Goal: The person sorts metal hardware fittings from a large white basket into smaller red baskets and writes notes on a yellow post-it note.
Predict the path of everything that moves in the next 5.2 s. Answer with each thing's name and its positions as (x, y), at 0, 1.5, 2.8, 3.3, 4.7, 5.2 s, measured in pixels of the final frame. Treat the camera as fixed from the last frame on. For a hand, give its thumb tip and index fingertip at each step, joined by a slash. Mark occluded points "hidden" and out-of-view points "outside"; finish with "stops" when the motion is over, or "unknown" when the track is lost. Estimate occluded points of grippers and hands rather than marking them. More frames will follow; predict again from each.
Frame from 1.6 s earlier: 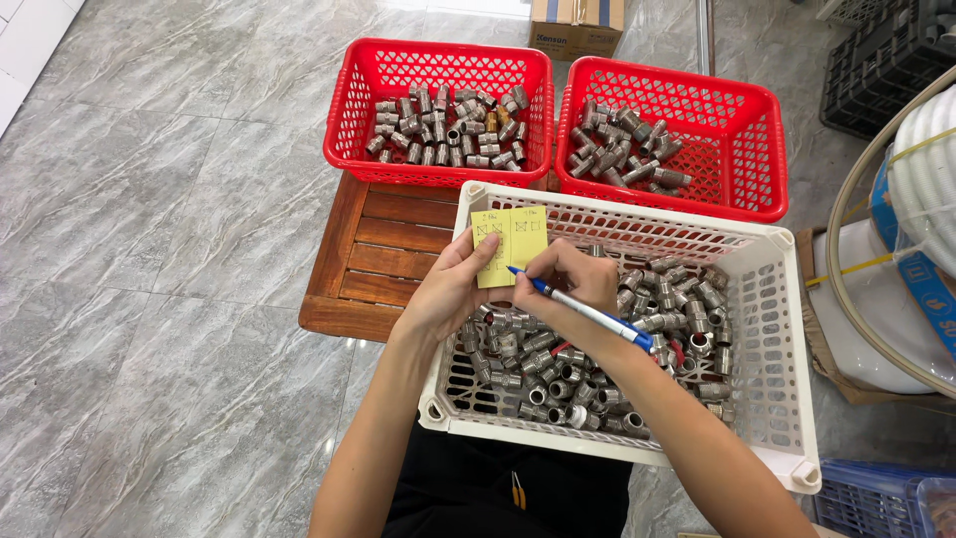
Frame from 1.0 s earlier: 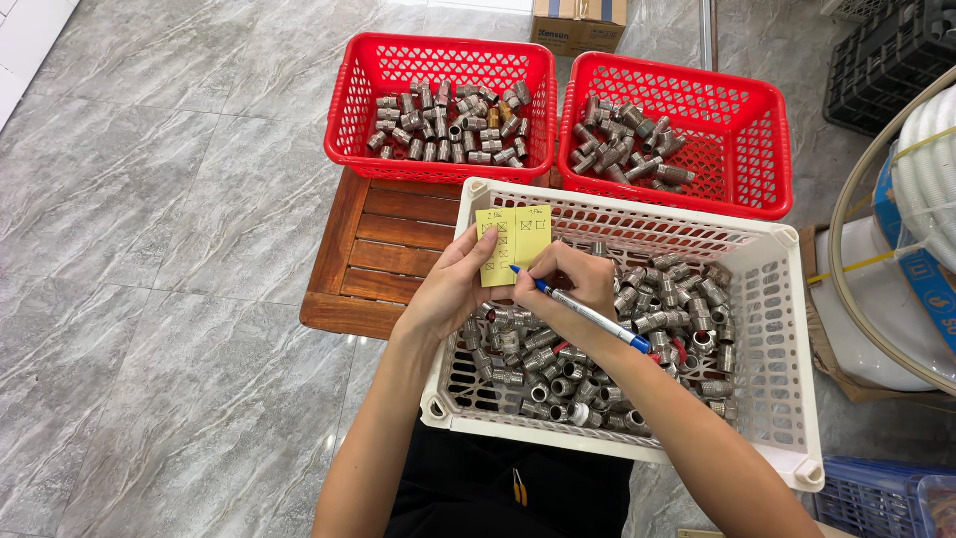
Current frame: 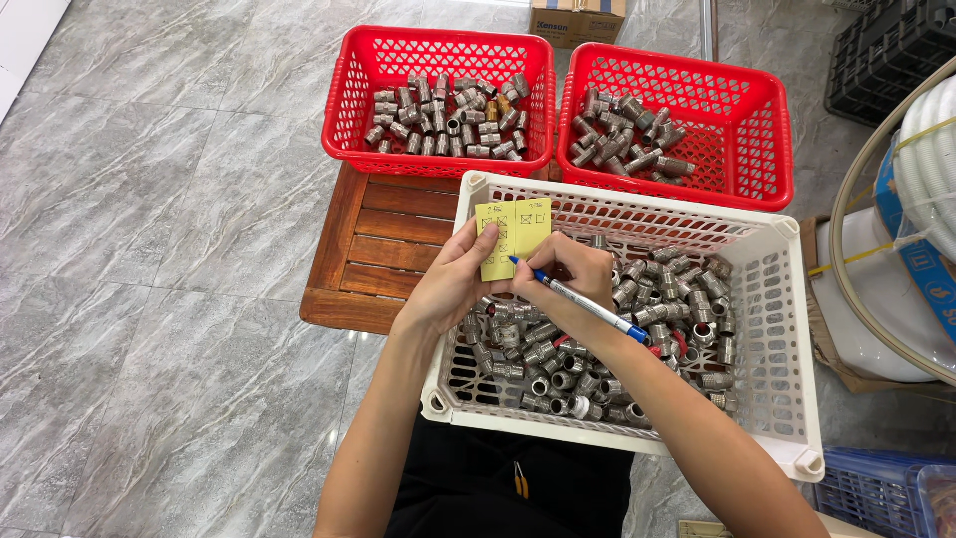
yellow sticky note pad: (512, 235) (513, 244) (387, 236) (400, 236) (409, 243) (409, 243)
blue and white pen: (578, 299) (551, 276) (383, 246) (394, 241) (398, 255) (398, 255)
left hand: (495, 224)/(505, 206) (497, 230)/(517, 217) (386, 231)/(366, 223) (396, 235)/(359, 220) (547, 236)/(530, 215) (529, 217)/(555, 218)
right hand: (522, 261)/(533, 271) (536, 237)/(537, 208) (554, 231)/(546, 215) (529, 273)/(526, 264) (548, 227)/(546, 209) (547, 234)/(552, 214)

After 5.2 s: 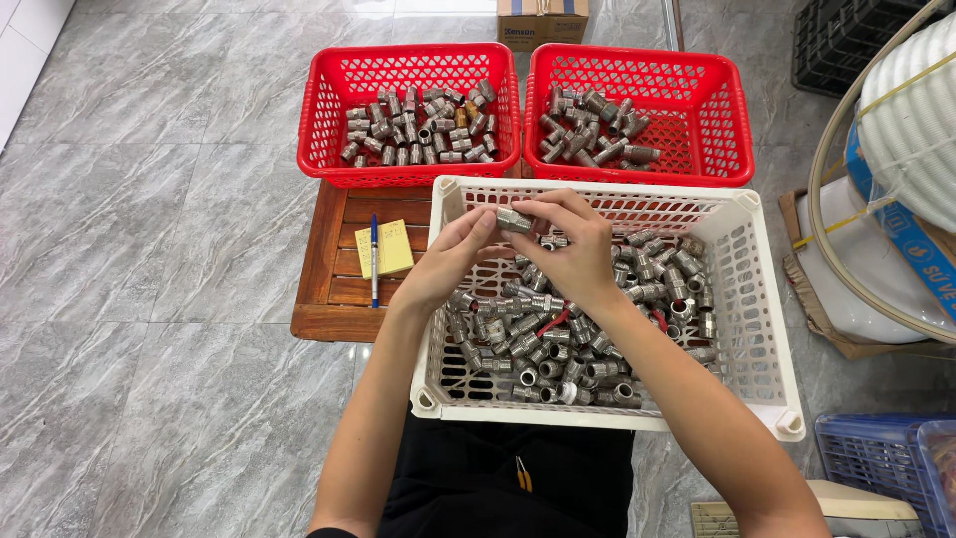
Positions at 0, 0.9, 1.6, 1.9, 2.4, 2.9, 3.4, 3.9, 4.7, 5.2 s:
left hand: (493, 212)/(520, 211) (515, 245)/(485, 196) (511, 237)/(500, 192) (487, 209)/(498, 198) (484, 210)/(496, 201) (523, 245)/(520, 216) (511, 233)/(502, 215) (502, 227)/(499, 211) (499, 235)/(479, 201) (509, 244)/(499, 198)

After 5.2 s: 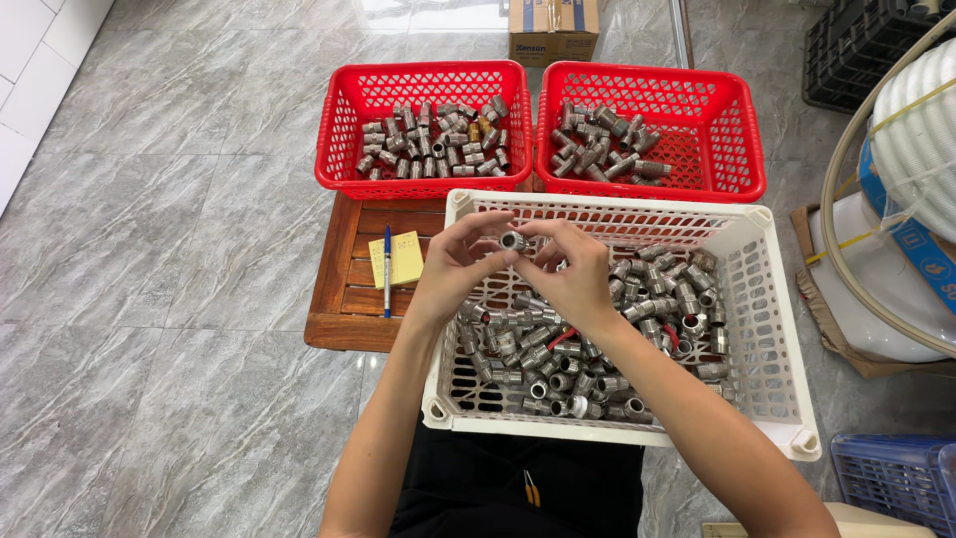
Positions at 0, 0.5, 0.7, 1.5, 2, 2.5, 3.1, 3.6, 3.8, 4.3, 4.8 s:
yellow sticky note pad: (396, 259) (396, 259) (396, 259) (396, 259) (396, 259) (396, 256) (467, 221) (545, 238) (543, 240) (527, 219) (525, 219)
blue and white pen: (387, 272) (387, 272) (387, 272) (387, 272) (387, 272) (385, 266) (447, 235) (538, 261) (554, 252) (616, 265) (592, 276)
silver hex metal fitting: (514, 242) (475, 194) (386, 146) (375, 116) stops
left hand: (522, 259)/(512, 215) (466, 197)/(480, 207) (378, 130)/(396, 150) (361, 194)/(354, 195) (394, 278)/(369, 272) (399, 273)/(368, 264) (477, 244)/(456, 218) (546, 278)/(546, 238) (533, 255)/(541, 237) (517, 257)/(517, 219) (519, 257)/(519, 212)
right hand: (515, 253)/(520, 233) (541, 225)/(543, 197) (540, 229)/(539, 206) (546, 225)/(541, 213) (546, 229)/(537, 220) (542, 232)/(533, 223) (551, 225)/(548, 209) (537, 244)/(529, 209) (553, 236)/(537, 213) (576, 221)/(555, 239) (534, 246)/(546, 237)

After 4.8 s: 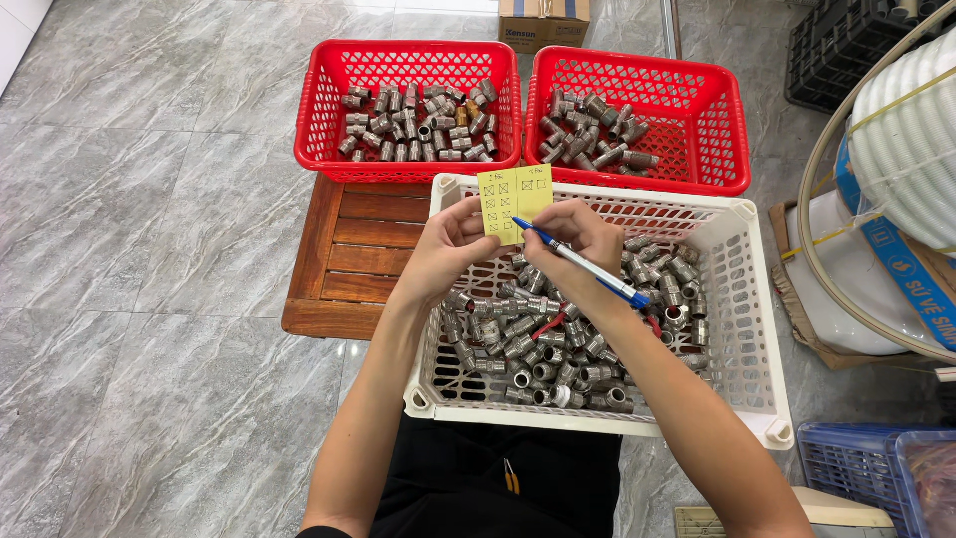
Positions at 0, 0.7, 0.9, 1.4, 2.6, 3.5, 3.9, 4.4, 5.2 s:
blue and white pen: (583, 262) (566, 275) (564, 274) (567, 272) (570, 275) (567, 283) stops
right hand: (523, 231)/(535, 222) (518, 243)/(530, 246) (514, 240)/(526, 244) (517, 238)/(530, 244) (521, 235)/(533, 236) (521, 243)/(532, 247) stops

